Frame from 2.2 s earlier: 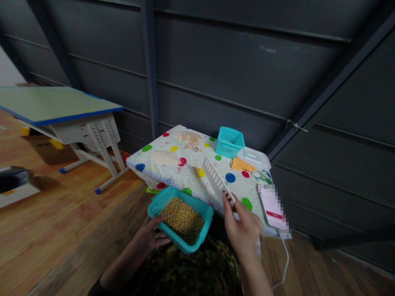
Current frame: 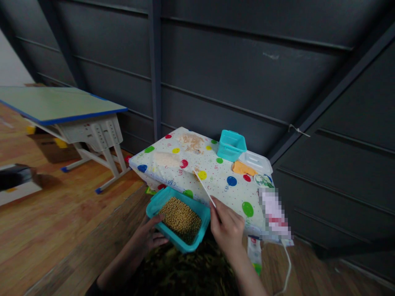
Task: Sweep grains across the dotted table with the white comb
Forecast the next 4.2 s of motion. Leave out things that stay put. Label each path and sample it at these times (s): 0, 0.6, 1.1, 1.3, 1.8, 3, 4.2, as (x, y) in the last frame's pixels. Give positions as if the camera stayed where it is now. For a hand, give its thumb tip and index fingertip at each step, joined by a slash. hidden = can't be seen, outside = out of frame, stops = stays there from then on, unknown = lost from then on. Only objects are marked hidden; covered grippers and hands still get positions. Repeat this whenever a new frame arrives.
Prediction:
white slotted plastic comb: (204, 188) (205, 191) (206, 182) (200, 186) (193, 205) (208, 168) (203, 179)
right hand: (216, 205)/(207, 198) (219, 212)/(212, 203) (214, 194)/(207, 187) (212, 203)/(203, 193) (207, 223)/(198, 214) (218, 172)/(216, 177) (217, 187)/(214, 189)

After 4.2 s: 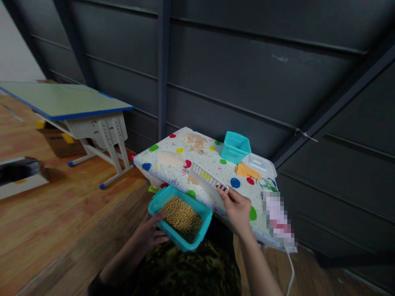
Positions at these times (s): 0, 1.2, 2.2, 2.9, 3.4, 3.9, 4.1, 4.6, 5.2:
white slotted plastic comb: (207, 180) (203, 190) (199, 189) (198, 189) (207, 176) (220, 153) (216, 153) (212, 149) (208, 147)
right hand: (220, 188)/(217, 190) (211, 209)/(207, 200) (212, 201)/(205, 197) (214, 200)/(208, 198) (221, 180)/(220, 183) (227, 154)/(231, 157) (224, 154)/(228, 156) (220, 151)/(222, 152) (216, 147)/(218, 147)

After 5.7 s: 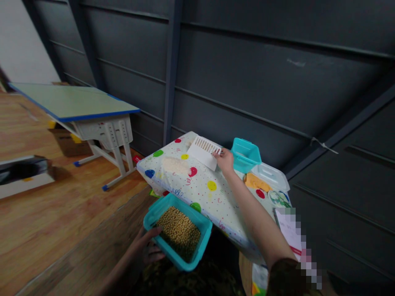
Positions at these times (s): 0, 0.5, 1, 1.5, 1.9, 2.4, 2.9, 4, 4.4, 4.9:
white slotted plastic comb: (204, 152) (217, 152) (219, 155) (216, 155) (215, 153) (214, 153) (213, 153) (217, 155) (215, 154) (205, 160)
right hand: (214, 153)/(216, 152) (226, 153)/(227, 154) (227, 157)/(229, 159) (225, 158)/(226, 160) (224, 158)/(225, 161) (223, 159)/(224, 162) (222, 160)/(223, 164) (225, 160)/(227, 163) (223, 161)/(223, 163) (214, 168)/(212, 169)

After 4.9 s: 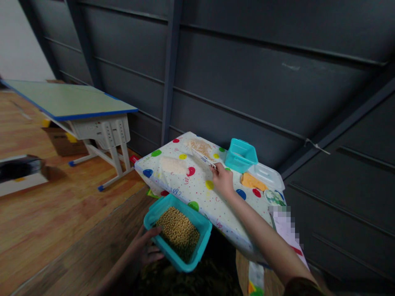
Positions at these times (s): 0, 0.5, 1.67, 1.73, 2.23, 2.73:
white slotted plastic comb: (203, 160) (185, 162) (187, 159) (187, 159) (215, 155) (205, 157)
teal container of soybeans: (178, 231) (178, 231) (178, 231) (178, 231) (175, 236) (167, 240)
left hand: (163, 225)/(157, 221) (164, 225)/(157, 221) (162, 225)/(158, 221) (162, 224)/(157, 221) (157, 231)/(157, 225) (149, 235)/(149, 232)
right hand: (212, 168)/(210, 169) (191, 173)/(188, 171) (187, 169)/(186, 167) (187, 167)/(186, 166) (220, 157)/(222, 161) (212, 160)/(215, 162)

